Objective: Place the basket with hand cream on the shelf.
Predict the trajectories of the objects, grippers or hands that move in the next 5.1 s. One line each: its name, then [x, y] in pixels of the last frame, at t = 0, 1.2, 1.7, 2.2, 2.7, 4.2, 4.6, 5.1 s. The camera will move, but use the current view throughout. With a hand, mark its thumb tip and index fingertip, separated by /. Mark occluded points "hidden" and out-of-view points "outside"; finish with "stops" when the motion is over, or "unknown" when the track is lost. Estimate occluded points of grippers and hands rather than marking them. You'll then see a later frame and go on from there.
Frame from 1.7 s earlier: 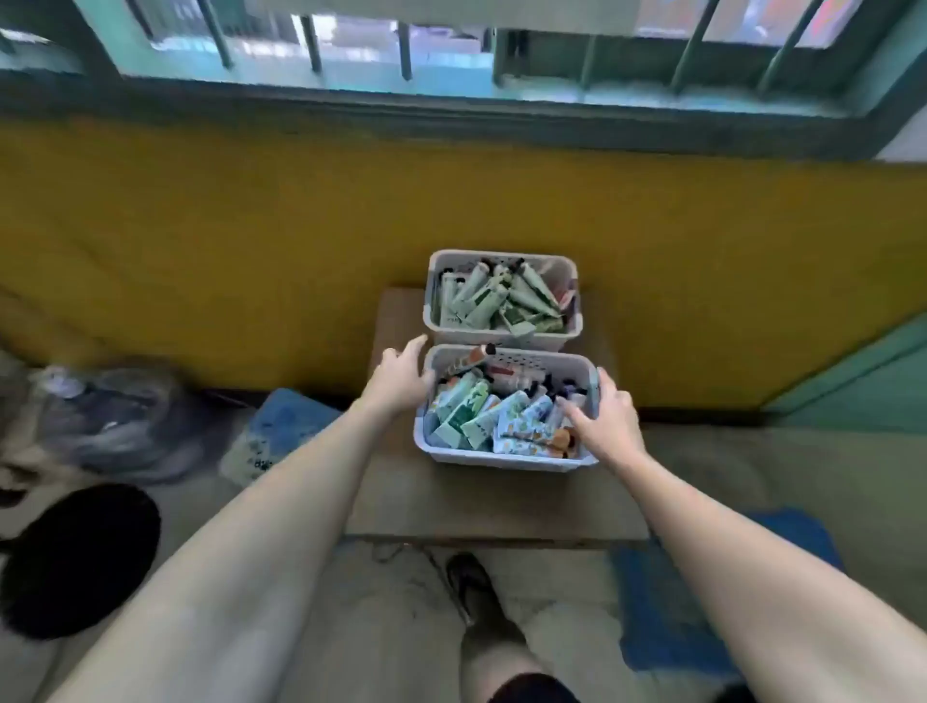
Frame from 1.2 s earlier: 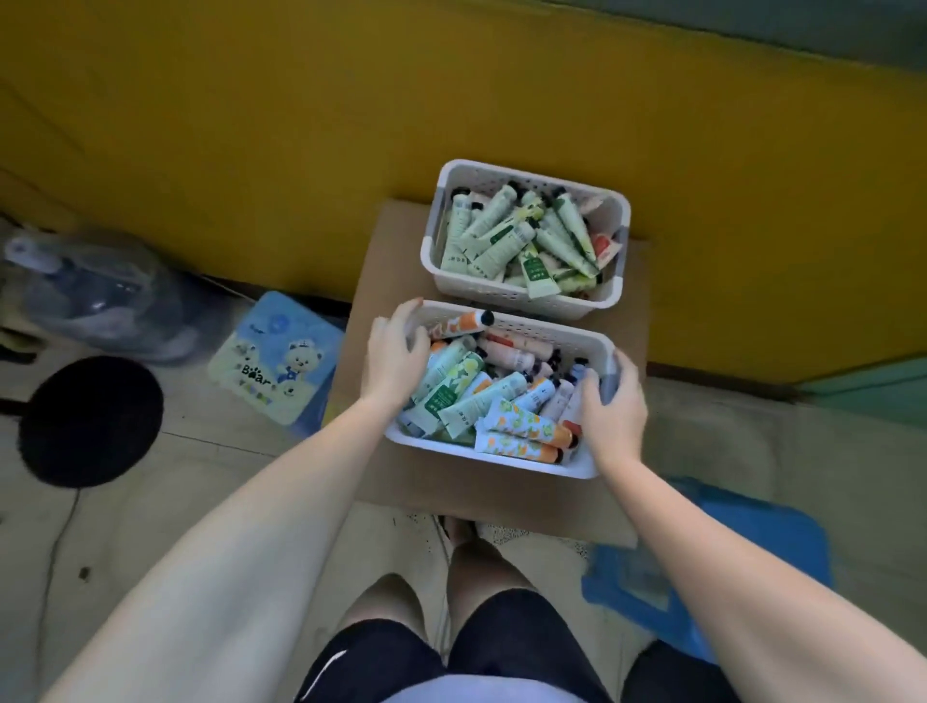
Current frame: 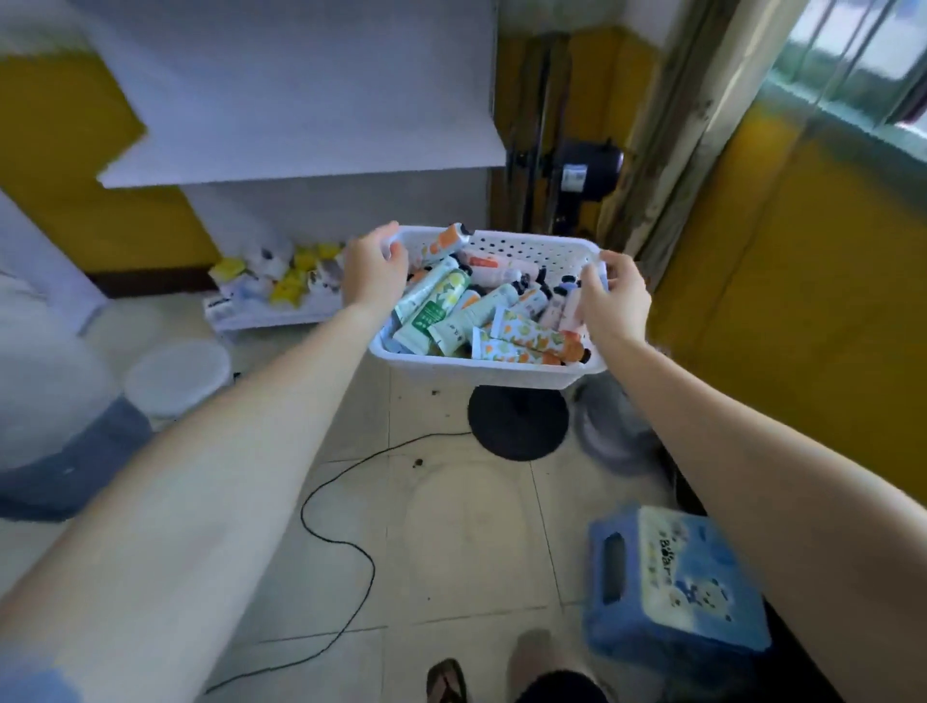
white perforated basket of mixed-color tubes: [490, 309] outside outside outside outside outside hidden hidden
left hand: [394, 242]/[394, 223] outside outside outside outside outside [439, 69]/[450, 75] [531, 295]/[560, 311]
right hand: [593, 263]/[599, 250] outside outside outside outside outside [436, 142]/[455, 139] [478, 385]/[502, 407]

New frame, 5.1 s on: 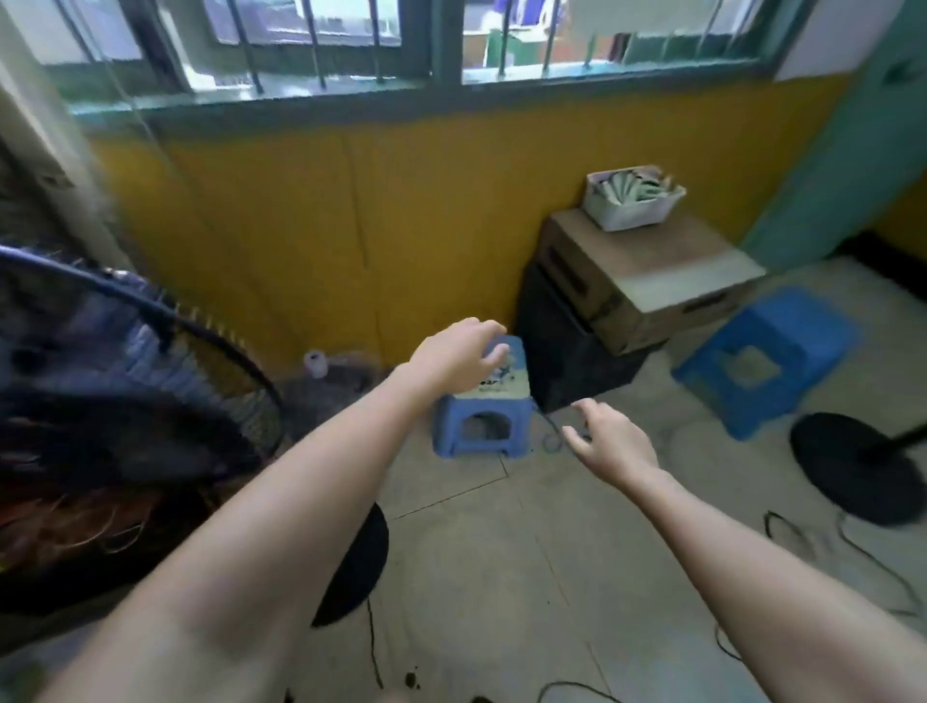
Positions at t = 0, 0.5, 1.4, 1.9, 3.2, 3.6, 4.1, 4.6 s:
white perforated basket of green tubes: [632, 199] [632, 199] [632, 199] [631, 195] [512, 477] outside hidden hidden
left hand: [507, 340]/[504, 325] [593, 210]/[587, 196] [619, 183]/[605, 177] [605, 187]/[590, 182] [511, 568]/[489, 584] outside unknown
right hand: [565, 421]/[575, 400] [628, 270]/[636, 256] [674, 183]/[678, 175] [661, 176]/[661, 177] [489, 391]/[488, 385] [280, 643]/[273, 629] unknown

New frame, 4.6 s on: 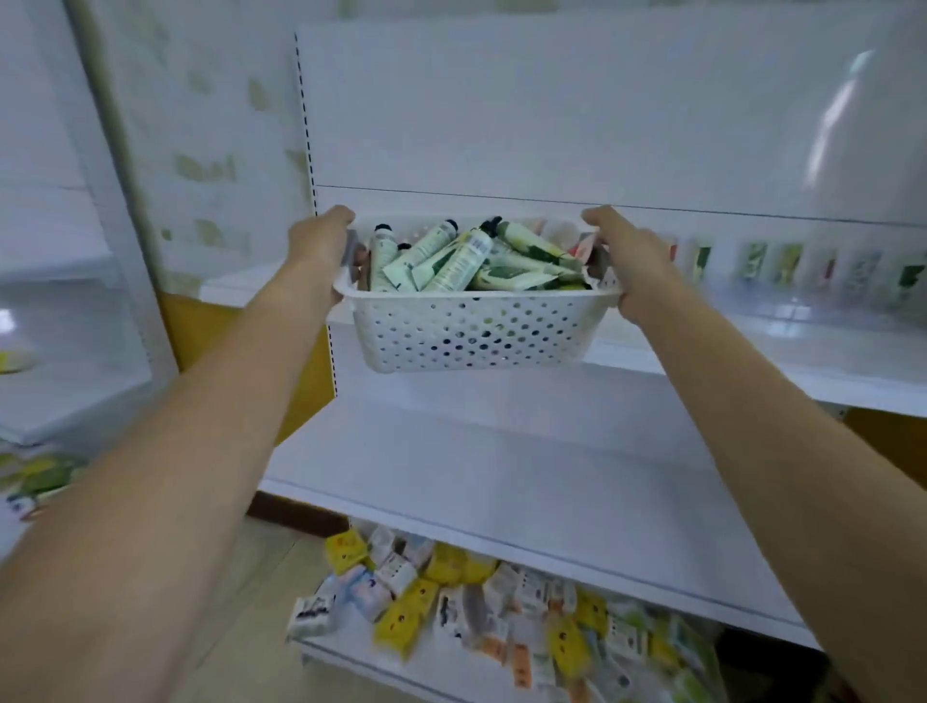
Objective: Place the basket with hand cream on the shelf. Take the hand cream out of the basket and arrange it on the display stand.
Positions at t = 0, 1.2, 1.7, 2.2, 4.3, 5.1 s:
white perforated basket of green tubes: [475, 297] [428, 269] [429, 266] [463, 264] [498, 249] [498, 249]
blue and orange hand cream tube: hidden [514, 227] [514, 227] hidden [550, 200] [711, 213]
green floral hand cream tube: hidden [546, 235] [546, 235] hidden [593, 212] [755, 260]
left hand: [352, 224]/[359, 230] [379, 208]/[346, 239] [390, 211]/[360, 216] [440, 206]/[419, 218] [521, 207]/[513, 197] [724, 235]/[715, 235]
right hand: [577, 213]/[585, 248] [438, 215]/[435, 223] [420, 236]/[424, 228] [499, 237]/[491, 224] [595, 212]/[594, 212] [748, 226]/[744, 234]

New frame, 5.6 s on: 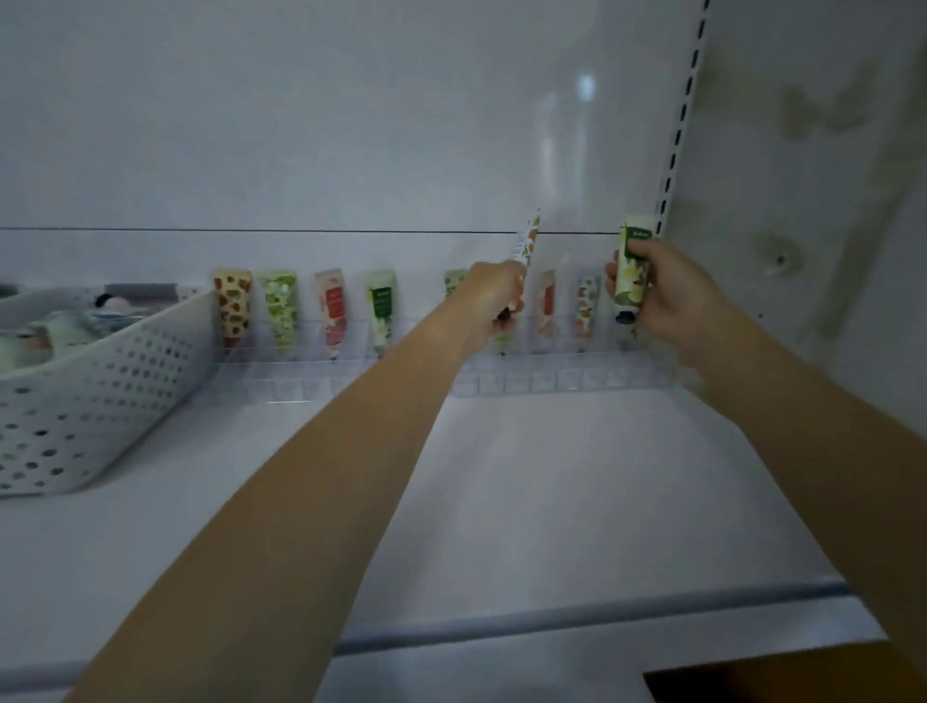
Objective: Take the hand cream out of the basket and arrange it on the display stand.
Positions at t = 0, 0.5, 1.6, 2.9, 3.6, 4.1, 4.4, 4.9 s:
blue and orange hand cream tube: [521, 258] [584, 295] [588, 295] [605, 307] stops
green floral hand cream tube: [632, 268] [659, 286] hidden hidden hidden hidden hidden [636, 308]
green floral hand cream tube: hidden hidden hidden hidden [61, 336] [71, 332] [58, 293] [263, 250]
green floral hand cream tube: hidden hidden hidden hidden [28, 352] [23, 354] outside [168, 211]
left hand: [519, 273]/[527, 281] [603, 303]/[587, 303] [589, 299]/[610, 292] [570, 322]/[556, 294] [39, 281]/[41, 269] [2, 367]/[10, 340] outside [139, 203]/[162, 180]
right hand: [624, 248]/[613, 249] [656, 273]/[660, 261] [593, 262]/[591, 235] [603, 267]/[600, 228] [79, 284]/[85, 262] [45, 349]/[88, 345] [69, 252]/[99, 280] [237, 186]/[248, 210]

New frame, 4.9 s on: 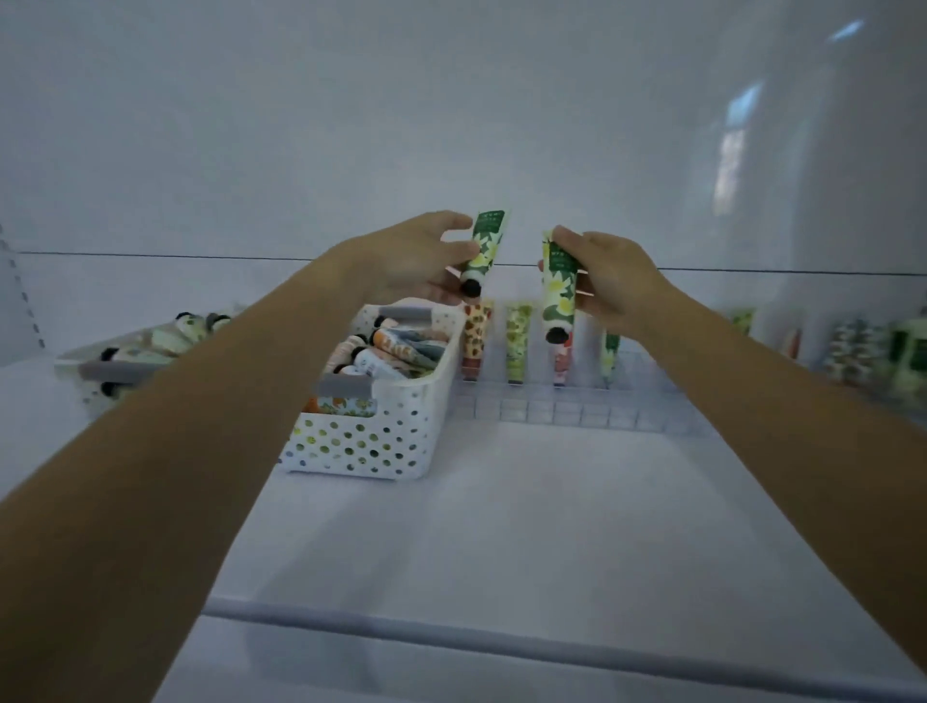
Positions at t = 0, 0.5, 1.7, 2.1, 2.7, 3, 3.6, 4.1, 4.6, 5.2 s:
green floral hand cream tube: [559, 286] [865, 352] hidden hidden outside stops
green floral hand cream tube: [482, 251] [821, 333] [869, 377] outside outside stops
blue and orange hand cream tube: hidden hidden hidden hidden hidden hidden [414, 333] [412, 344] [448, 272] [706, 321]
blue and orange hand cream tube: [374, 362] [374, 362] [374, 362] [374, 362] [374, 362] [374, 362] [374, 362] [383, 368] [387, 320] [608, 269]
left hand: [478, 246]/[477, 225] [806, 315]/[838, 300] [855, 375]/[823, 343] [872, 413]/[855, 385] [847, 435]/[836, 394] [858, 390]/[845, 361] [410, 281]/[416, 267] [377, 368]/[392, 361] [364, 297]/[374, 293] [596, 269]/[591, 269]
right hand: [549, 230]/[551, 251] [875, 291]/[882, 292] outside/[916, 317] outside outside outside [485, 297]/[469, 270] [421, 350]/[411, 339] [463, 226]/[460, 227] [676, 269]/[684, 278]

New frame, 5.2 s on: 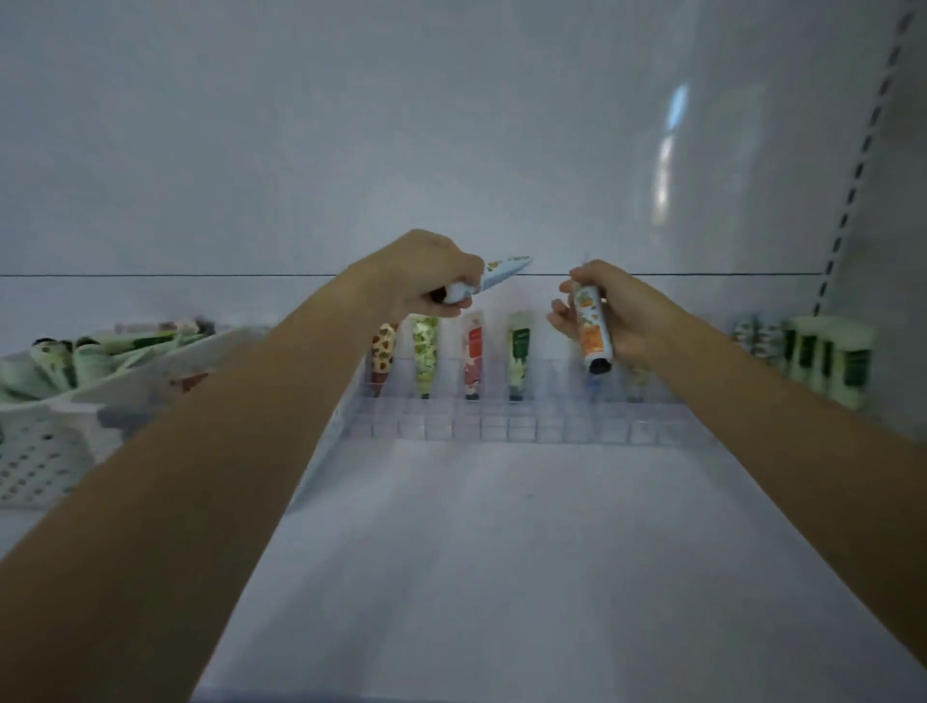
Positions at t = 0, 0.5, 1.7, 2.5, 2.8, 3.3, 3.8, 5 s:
blue and orange hand cream tube: [591, 328] [806, 317] [779, 333] [767, 356] [767, 356] [767, 356] [767, 356] hidden
blue and orange hand cream tube: [482, 278] [689, 348] [673, 377] [759, 342] [802, 339] [799, 356] [799, 356] hidden
left hand: [478, 279]/[470, 278] [720, 364]/[708, 359] [699, 379]/[650, 347] [718, 405]/[693, 369] [709, 426]/[693, 390] [712, 414]/[693, 381] [428, 285]/[424, 274] [246, 303]/[258, 281]
right hand: [564, 276]/[569, 284] [786, 275]/[800, 270] [770, 303]/[769, 283] [753, 303]/[735, 287] [795, 303]/[775, 290] [799, 303]/[771, 293] [486, 303]/[472, 288] [316, 279]/[323, 284]

